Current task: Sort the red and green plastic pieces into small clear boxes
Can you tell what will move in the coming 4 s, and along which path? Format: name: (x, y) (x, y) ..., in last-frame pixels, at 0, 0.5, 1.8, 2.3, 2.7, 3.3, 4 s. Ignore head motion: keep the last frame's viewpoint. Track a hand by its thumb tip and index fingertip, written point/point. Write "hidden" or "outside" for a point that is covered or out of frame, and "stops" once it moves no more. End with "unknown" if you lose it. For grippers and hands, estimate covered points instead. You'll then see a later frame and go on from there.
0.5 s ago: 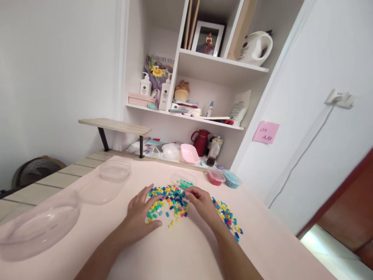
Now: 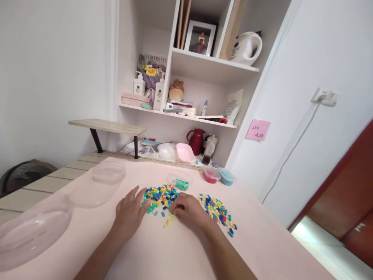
small green plastic piece: hidden hidden (169, 202) (189, 183) hidden hidden hidden
left hand: (146, 201)/(146, 191) (144, 201)/(149, 200) (149, 206)/(152, 203) stops
right hand: (176, 212)/(170, 210) (178, 202)/(173, 203) (172, 204)/(169, 204) (190, 180)/(189, 177) (185, 196)/(183, 196) (177, 223)/(168, 221) (174, 217)/(172, 216)

